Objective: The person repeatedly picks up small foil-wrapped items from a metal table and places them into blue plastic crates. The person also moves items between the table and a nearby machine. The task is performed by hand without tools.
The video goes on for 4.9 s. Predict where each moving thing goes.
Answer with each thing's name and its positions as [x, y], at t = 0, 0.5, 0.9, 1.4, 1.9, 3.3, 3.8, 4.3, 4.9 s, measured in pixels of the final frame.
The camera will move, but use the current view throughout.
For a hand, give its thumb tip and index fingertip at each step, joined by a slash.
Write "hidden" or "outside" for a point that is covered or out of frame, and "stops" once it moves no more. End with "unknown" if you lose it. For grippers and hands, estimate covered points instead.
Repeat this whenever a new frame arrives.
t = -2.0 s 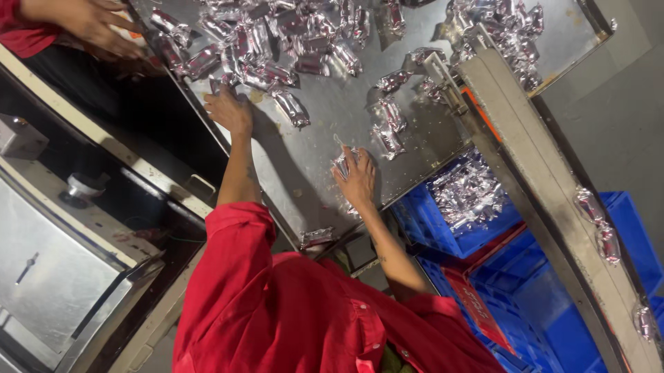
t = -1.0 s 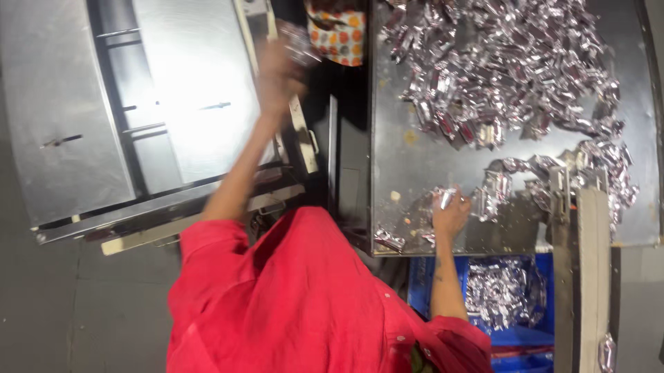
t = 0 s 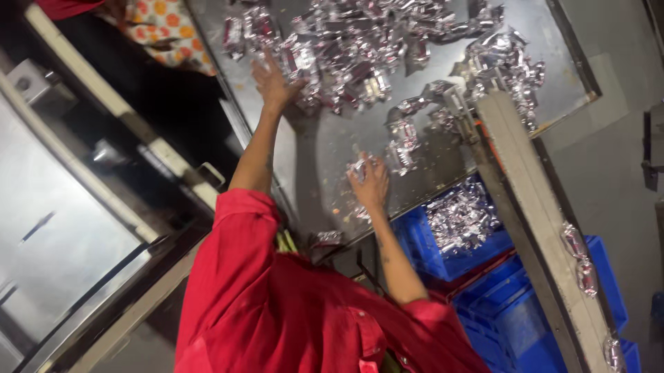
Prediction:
bunch of silver foil packets: [360, 168] [364, 176] [376, 173] [392, 167] hidden [367, 168] [367, 172] [371, 163] [377, 164]
bunch of silver foil packets: hidden [299, 99] [326, 117] [341, 123] [362, 132] outside hidden hidden hidden
bunch of silver foil packets: hidden hidden hidden hidden hidden [301, 71] [318, 97] outside hidden
left hand: [314, 77]/[264, 35] [336, 118]/[310, 95] [342, 130]/[329, 105] [348, 133]/[343, 122] [384, 160]/[364, 134] [321, 75]/[280, 45] [341, 112]/[321, 86] outside [288, 190]/[285, 166]
right hand: [349, 172]/[364, 151] [352, 182]/[365, 159] [365, 178]/[374, 156] [381, 173]/[388, 150] [387, 168]/[399, 146] [355, 174]/[370, 154] [357, 178]/[372, 157] [359, 164]/[373, 144] [366, 163]/[382, 145]

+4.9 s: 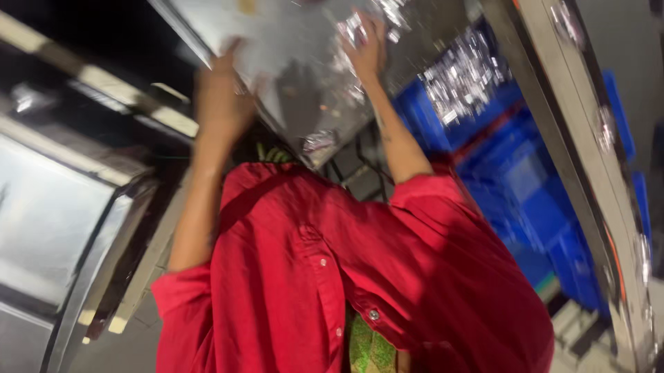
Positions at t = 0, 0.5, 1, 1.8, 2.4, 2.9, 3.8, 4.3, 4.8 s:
bunch of silver foil packets: [355, 30] [398, 59] [392, 55] [392, 54] [392, 53] [388, 51] [389, 51] [394, 56] [387, 49]
bunch of silver foil packets: hidden [343, 98] [349, 61] hidden hidden hidden hidden hidden hidden
bunch of silver foil packets: hidden hidden hidden hidden outside [319, 25] outside hidden hidden
bunch of silver foil packets: hidden hidden hidden hidden hidden hidden hidden outside [335, 5]
left hand: [253, 90]/[238, 58] [347, 103]/[335, 87] [339, 79]/[334, 29] [5, 148]/outside outside [323, 35]/outside outside [384, 44]/outside [344, 27]/outside
right hand: [341, 32]/[356, 1] [381, 67]/[398, 42] [383, 56]/[394, 32] [388, 48]/[402, 20] [371, 62]/[386, 35] [374, 56]/[385, 31] [380, 51]/[393, 27] [367, 66]/[385, 40] [369, 58]/[385, 32]

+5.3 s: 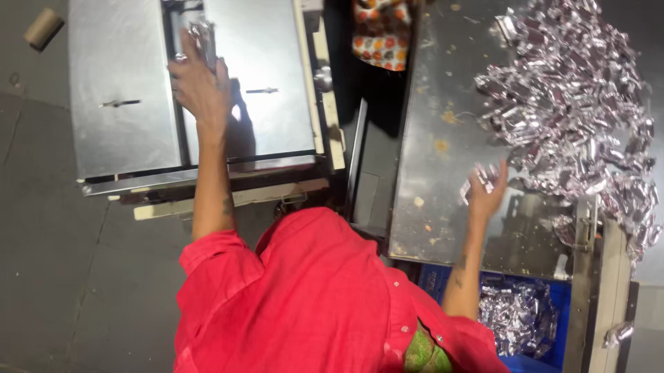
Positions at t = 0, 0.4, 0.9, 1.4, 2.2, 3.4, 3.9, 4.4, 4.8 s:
bunch of silver foil packets: [481, 181] [231, 63] [184, 73] [188, 37] hidden hidden hidden hidden hidden
bunch of silver foil packets: [201, 44] [207, 86] hidden hidden hidden hidden hidden hidden hidden
bunch of silver foil packets: hidden hidden hidden hidden [507, 129] [287, 17] [182, 6] hidden hidden
bunch of silver foil packets: hidden hidden hidden hidden [561, 171] [532, 179] [220, 49] [186, 66] [186, 66]
left hand: [219, 68]/[181, 37] [231, 100]/[202, 85] [118, 143]/[70, 138] [229, 100]/[189, 76] [510, 147]/[518, 119] [308, 33]/[299, 16] [135, 24]/[98, 13] [180, 88]/[147, 67] outside
right hand: [471, 175]/[504, 159] [244, 92]/[234, 32] [193, 131]/[188, 94] [275, 102]/[290, 67] [542, 159]/[570, 159] [530, 171]/[556, 169] [210, 65]/[197, 23] [257, 71]/[265, 36] [477, 205]/[494, 198]

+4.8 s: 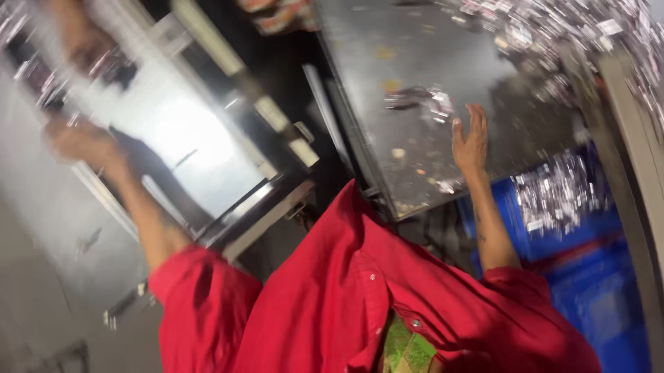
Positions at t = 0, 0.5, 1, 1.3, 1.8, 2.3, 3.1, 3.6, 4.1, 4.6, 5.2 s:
bunch of silver foil packets: [421, 102] [411, 102] [403, 9] [387, 43] [114, 93] [77, 116] [77, 116] hidden hidden hidden hidden
bunch of silver foil packets: hidden hidden [501, 21] [456, 39] [456, 108] [173, 125] [130, 156] hidden hidden hidden hidden
bunch of silver foil packets: hidden hidden hidden hidden hidden hidden hidden outside [429, 38] [265, 109] [127, 159]
bunch of silver foil packets: hidden hidden hidden hidden hidden hidden hidden hidden hidden outside [414, 22]
left hand: [67, 101]/[37, 93] [396, 114]/[404, 97] [392, 27]/outside [391, 56]/[375, 18] [144, 96]/[81, 72] [71, 163]/[34, 174] [306, 114]/[289, 84] [456, 15]/outside [434, 58]/[422, 33] [284, 124]/[261, 111] [159, 159]/[119, 157]
right hand: [455, 120]/[469, 102] [408, 118]/[418, 93] [468, 3]/outside [422, 54]/[441, 31] [442, 113]/[476, 95] [186, 140]/[162, 100] [401, 123]/[421, 98] [461, 72]/[473, 41] [579, 32]/[601, 34] outside [395, 35]/[405, 8]

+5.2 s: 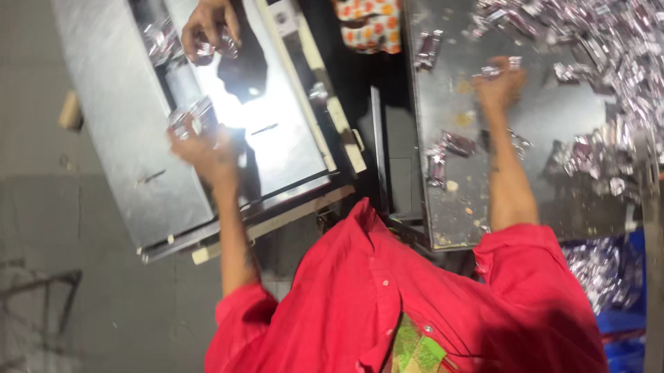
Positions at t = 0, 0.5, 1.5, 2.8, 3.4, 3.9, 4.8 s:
bunch of silver foil packets: [194, 120] [205, 130] hidden hidden hidden hidden hidden
bunch of silver foil packets: [498, 70] [469, 59] [475, 134] [179, 84] hidden hidden hidden
bunch of silver foil packets: hidden hidden hidden [501, 139] [446, 91] [208, 120] hidden
bunch of silver foil packets: [446, 155] [446, 155] [446, 155] [446, 155] [446, 155] [442, 157] [444, 135]
left hand: [220, 128]/[187, 116] [286, 122]/[243, 102] [485, 127]/[479, 121] [207, 81]/[167, 75] [442, 103]/[407, 71] [243, 121]/[191, 103] [447, 133]/[437, 130]
right hand: [474, 77]/[493, 55] [479, 60]/[504, 33] [517, 125]/[499, 113] [488, 142]/[515, 115] [460, 93]/[443, 90] [429, 171]/[442, 131] [437, 159]/[460, 124]

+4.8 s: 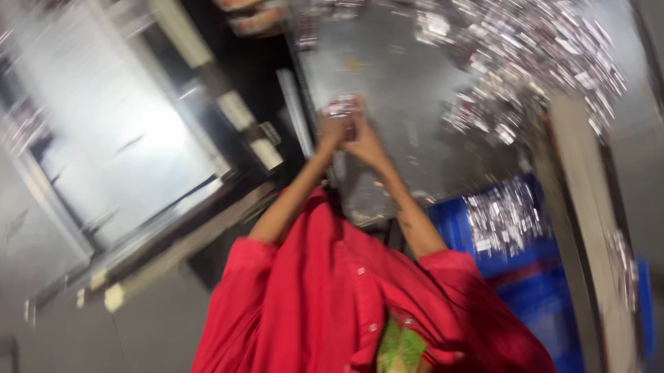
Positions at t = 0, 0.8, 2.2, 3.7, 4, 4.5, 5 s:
bunch of silver foil packets: [341, 114] [223, 124] [6, 115] hidden hidden hidden hidden
heap of silver foil packets: hidden hidden hidden [511, 56] [453, 25] [375, 87] [375, 131]
left hand: [346, 112]/[339, 110] [212, 121]/[194, 104] [71, 118]/[5, 120] [464, 92]/[472, 73] [415, 85]/[414, 67] [370, 139]/[374, 121] [352, 161]/[349, 134]
right hand: [341, 138]/[355, 101] [436, 115]/[459, 102] [352, 94]/[349, 82] [561, 34]/[552, 60] outside/[496, 16] [367, 57]/[385, 28] [367, 111]/[399, 80]

